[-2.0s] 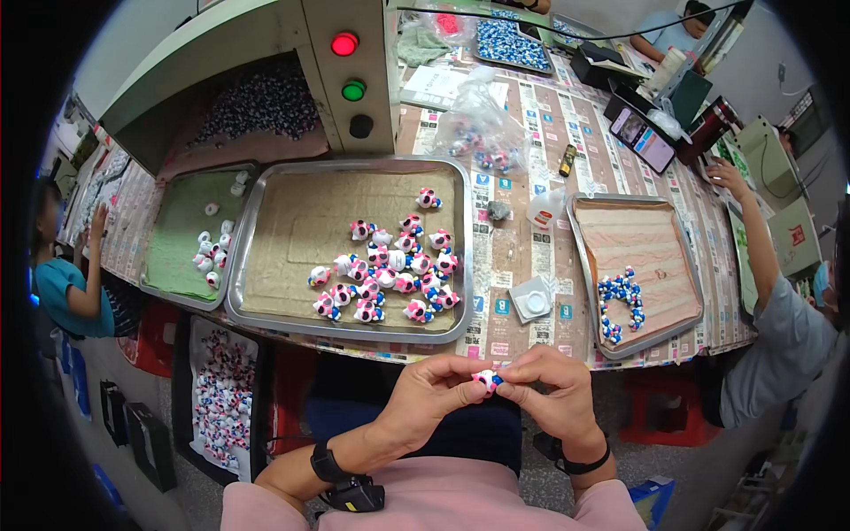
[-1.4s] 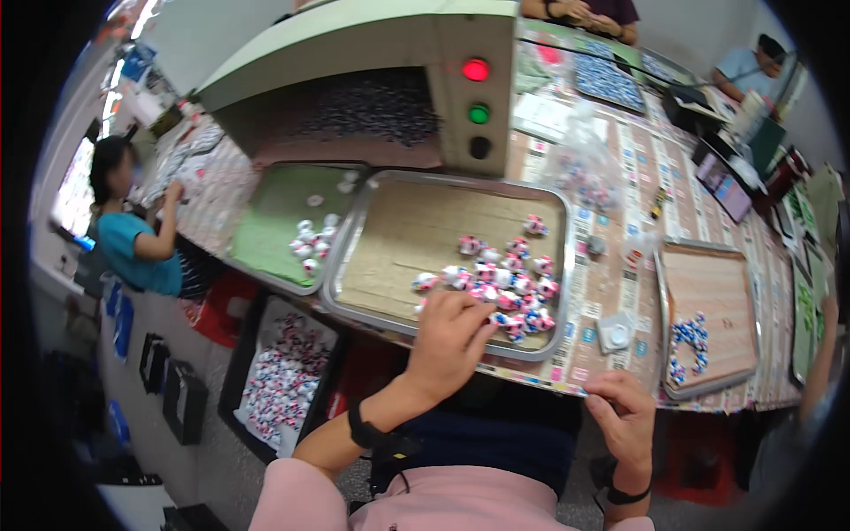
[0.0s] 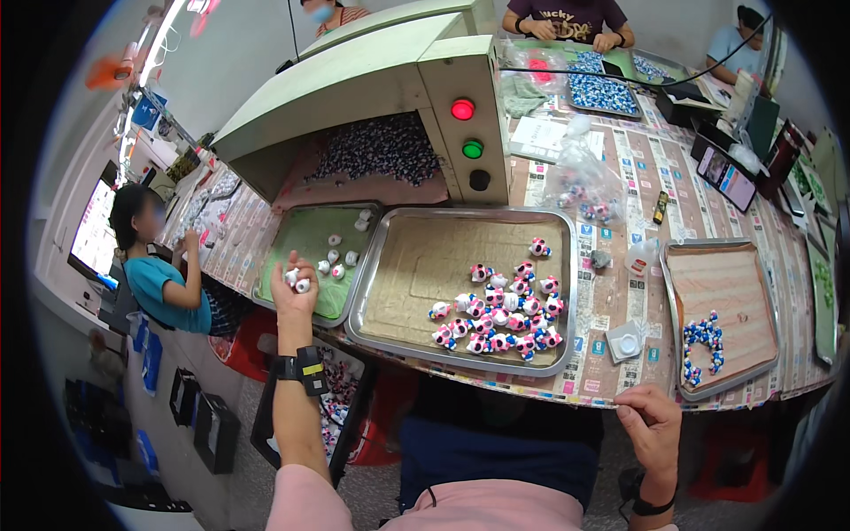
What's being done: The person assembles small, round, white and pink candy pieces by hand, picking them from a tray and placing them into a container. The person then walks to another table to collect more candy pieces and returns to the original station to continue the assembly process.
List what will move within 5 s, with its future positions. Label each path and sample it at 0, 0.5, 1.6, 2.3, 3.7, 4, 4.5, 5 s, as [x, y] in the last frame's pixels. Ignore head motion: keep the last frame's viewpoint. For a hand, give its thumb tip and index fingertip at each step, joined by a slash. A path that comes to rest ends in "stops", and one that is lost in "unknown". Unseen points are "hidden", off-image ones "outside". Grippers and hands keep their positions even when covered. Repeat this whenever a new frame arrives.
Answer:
handful of white and pink toy heads: [297, 279] [322, 257] [554, 415] [547, 414] [559, 408] [557, 406] [538, 400] [485, 345]
small blue toy body: hidden hidden [696, 376] [644, 356] [596, 399] [591, 406] [580, 404] [507, 343]
left hand: [277, 261]/[292, 252] [304, 240]/[325, 231] [564, 381]/[592, 371] [559, 392]/[578, 377] [574, 407]/[584, 388] [574, 417]/[579, 396] [560, 413]/[565, 393] [502, 352]/[502, 335]
right hand: [620, 411]/[620, 402] [644, 405]/[645, 395] [695, 383]/[699, 369] [648, 365]/[650, 348] [600, 406]/[604, 391] [596, 414]/[600, 399] [597, 411]/[598, 393] [658, 392]/[660, 380]

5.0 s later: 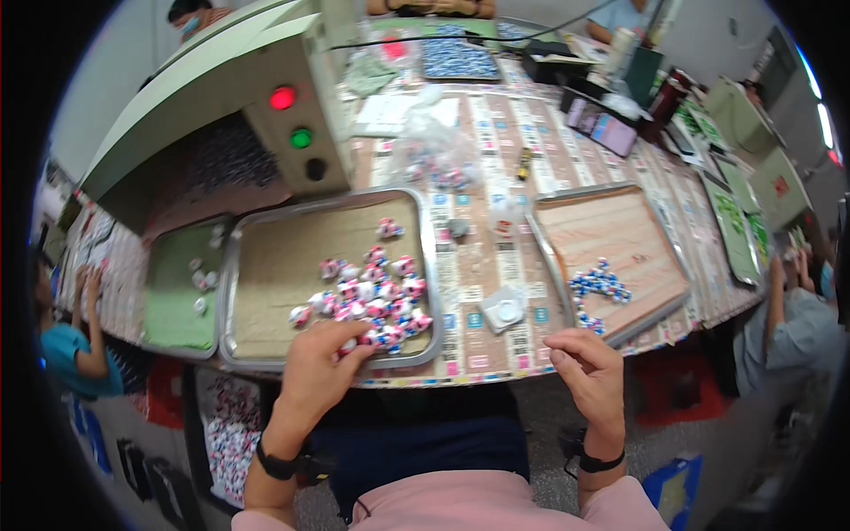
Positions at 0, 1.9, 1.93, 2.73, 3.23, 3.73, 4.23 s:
handful of white and pink toy heads: [349, 346] [443, 406] [442, 406] [443, 402] [441, 397] [364, 375] [317, 348]
small blue toy body: hidden [514, 307] [513, 307] [485, 377] [482, 388] [413, 364] [348, 339]
left hand: [371, 350]/[366, 331] [447, 383]/[467, 366] [447, 382]/[467, 366] [458, 389]/[469, 365] [466, 397]/[471, 377] [403, 374]/[403, 355] [336, 343]/[325, 325]
right hand: [555, 354]/[553, 341] [520, 317]/[519, 304] [519, 316]/[518, 303] [490, 386]/[490, 367] [487, 395]/[487, 380] [530, 374]/[528, 340] [505, 225]/[510, 200]

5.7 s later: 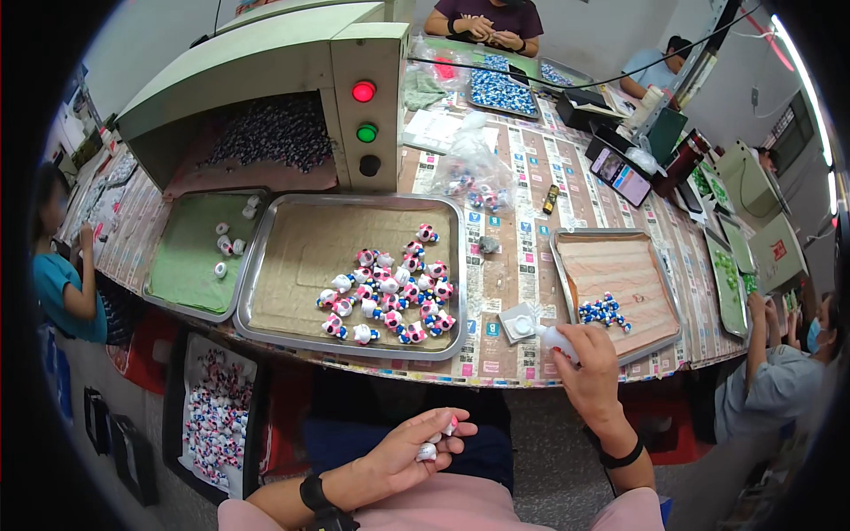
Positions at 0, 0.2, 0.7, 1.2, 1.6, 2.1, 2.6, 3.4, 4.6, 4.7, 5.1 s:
handful of white and pink toy heads: [436, 439] [437, 439] [438, 437] [427, 435] [416, 436] [410, 434] [447, 431] [463, 404] [464, 395] stops
small clear glue bottle: [560, 342] [559, 341] [562, 338] [554, 262] [523, 223] [517, 230] stops
small blue toy body: hidden hidden hidden hidden hidden hidden [625, 329] [548, 356] [511, 362] [500, 380] [490, 392]
left hand: [445, 413]/[463, 416] [443, 410]/[464, 415] [438, 409]/[458, 411] [423, 408]/[443, 407] [413, 410]/[431, 409] [410, 411]/[428, 409] [453, 413]/[469, 413] [463, 392]/[476, 382] [460, 393]/[473, 382] [462, 393]/[474, 381] [468, 398]/[476, 384]
right hand: [562, 352]/[566, 329] [563, 352]/[564, 328] [561, 350]/[568, 321] [553, 265]/[544, 249] [519, 228]/[518, 209] [572, 254]/[571, 232] [625, 335]/[627, 326] [552, 364]/[547, 346] [519, 369]/[516, 353] [511, 384]/[506, 368] [500, 396]/[496, 381]

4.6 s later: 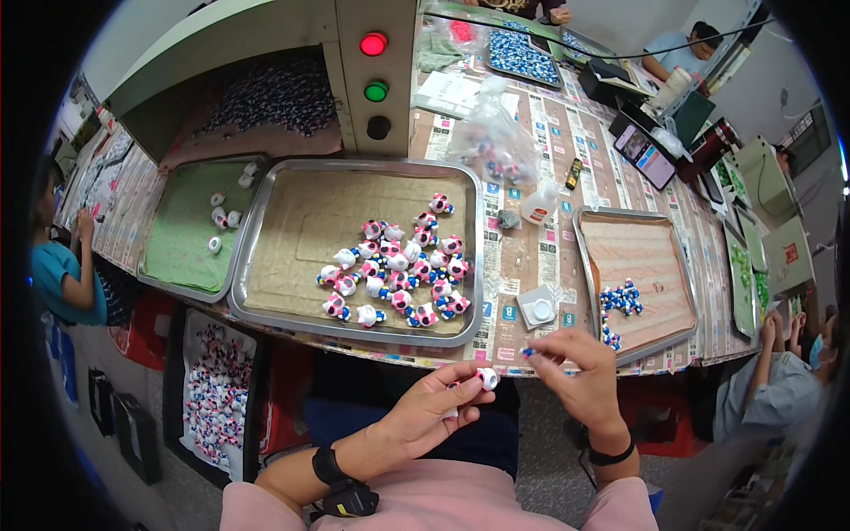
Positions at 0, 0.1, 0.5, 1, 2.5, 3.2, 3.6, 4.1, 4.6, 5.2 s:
handful of white and pink toy heads: [475, 384] [476, 383] [473, 386] [457, 394] [461, 410] [469, 393] [467, 393] [482, 390] [478, 391] [475, 398]
small blue toy body: [529, 352] [516, 372] [504, 383] [502, 391] hidden hidden hidden hidden hidden hidden
small blue toy body: hidden hidden hidden hidden [622, 328] [561, 313] [547, 312] [528, 356] [508, 383] [504, 398]
left hand: [472, 382]/[485, 370] [474, 382]/[486, 368] [480, 388]/[489, 372] [483, 399]/[487, 383] [474, 410]/[484, 388] [467, 386]/[487, 370] [461, 385]/[481, 375] [474, 387]/[492, 371] [481, 393]/[494, 374] [482, 403]/[496, 380]
right hand: [537, 359]/[535, 342] [528, 377]/[524, 359] [514, 388]/[511, 372] [514, 397]/[508, 378] [632, 330]/[620, 319] [566, 321]/[565, 306] [552, 315]/[552, 305] [536, 366]/[537, 350] [512, 394]/[513, 376] [511, 402]/[509, 388]

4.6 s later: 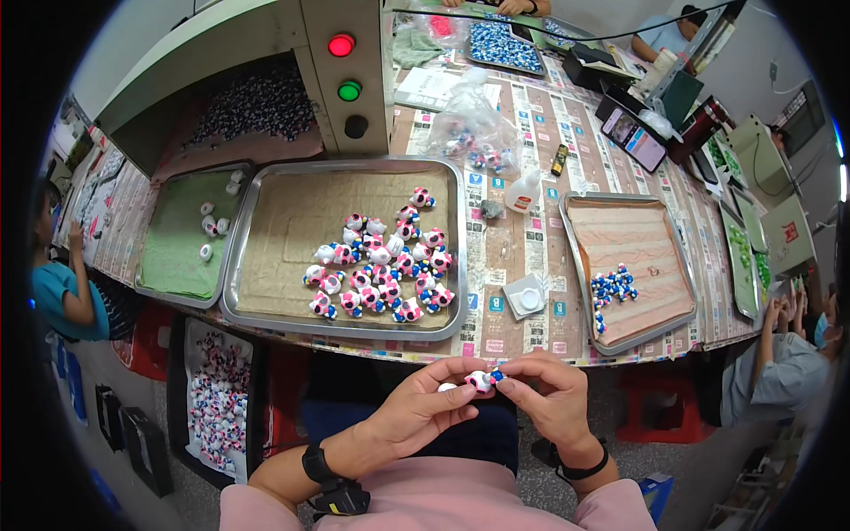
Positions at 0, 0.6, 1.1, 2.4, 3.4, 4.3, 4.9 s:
handful of white and pink toy heads: [466, 385] [464, 392] hidden [441, 355] [479, 363] [402, 317] hidden
small blue toy body: [497, 376] [494, 391] [398, 311] hidden hidden hidden hidden
small blue toy body: hidden hidden hidden [542, 305] [500, 362] [418, 316] hidden
left hand: [469, 386]/[483, 367] [471, 397]/[485, 373] [391, 325]/[392, 307] [431, 353]/[453, 333] [470, 369]/[479, 348] [403, 332]/[402, 311] [231, 240]/[206, 207]
right hand: [501, 386]/[501, 368] [501, 395]/[497, 380] [580, 341]/[583, 322] [549, 313]/[545, 299] [509, 368]/[509, 349] [513, 362]/[508, 343] [527, 368]/[523, 357]

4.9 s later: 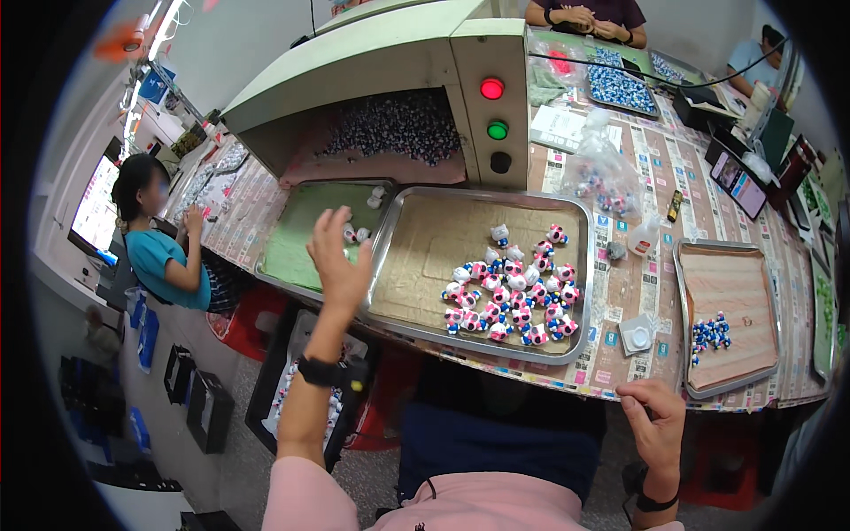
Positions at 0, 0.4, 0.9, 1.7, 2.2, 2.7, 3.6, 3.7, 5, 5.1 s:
handful of white and pink toy heads: [353, 234] [356, 227] [332, 249] [569, 399] [571, 410] [563, 411] [574, 402] [574, 402] [450, 309] [409, 294]
small blue toy body: hidden hidden hidden [719, 355] [654, 378] [649, 345] [615, 389] [612, 392] [471, 312] [426, 293]
left hand: [369, 249]/[348, 216] [365, 230]/[357, 207] [331, 222]/[337, 213] [569, 368]/[587, 380] [575, 377]/[595, 387] [572, 391]/[592, 388] [586, 393]/[598, 386] [587, 394]/[598, 387] [460, 319]/[460, 307] [419, 298]/[417, 289]
right hand: [625, 400]/[624, 389] [619, 401]/[618, 390] [702, 370]/[703, 359] [712, 360]/[723, 351] [654, 385]/[656, 370] [653, 355]/[655, 339] [621, 398]/[625, 382] [619, 401]/[623, 385] [699, 378]/[707, 369] [711, 372]/[715, 360]

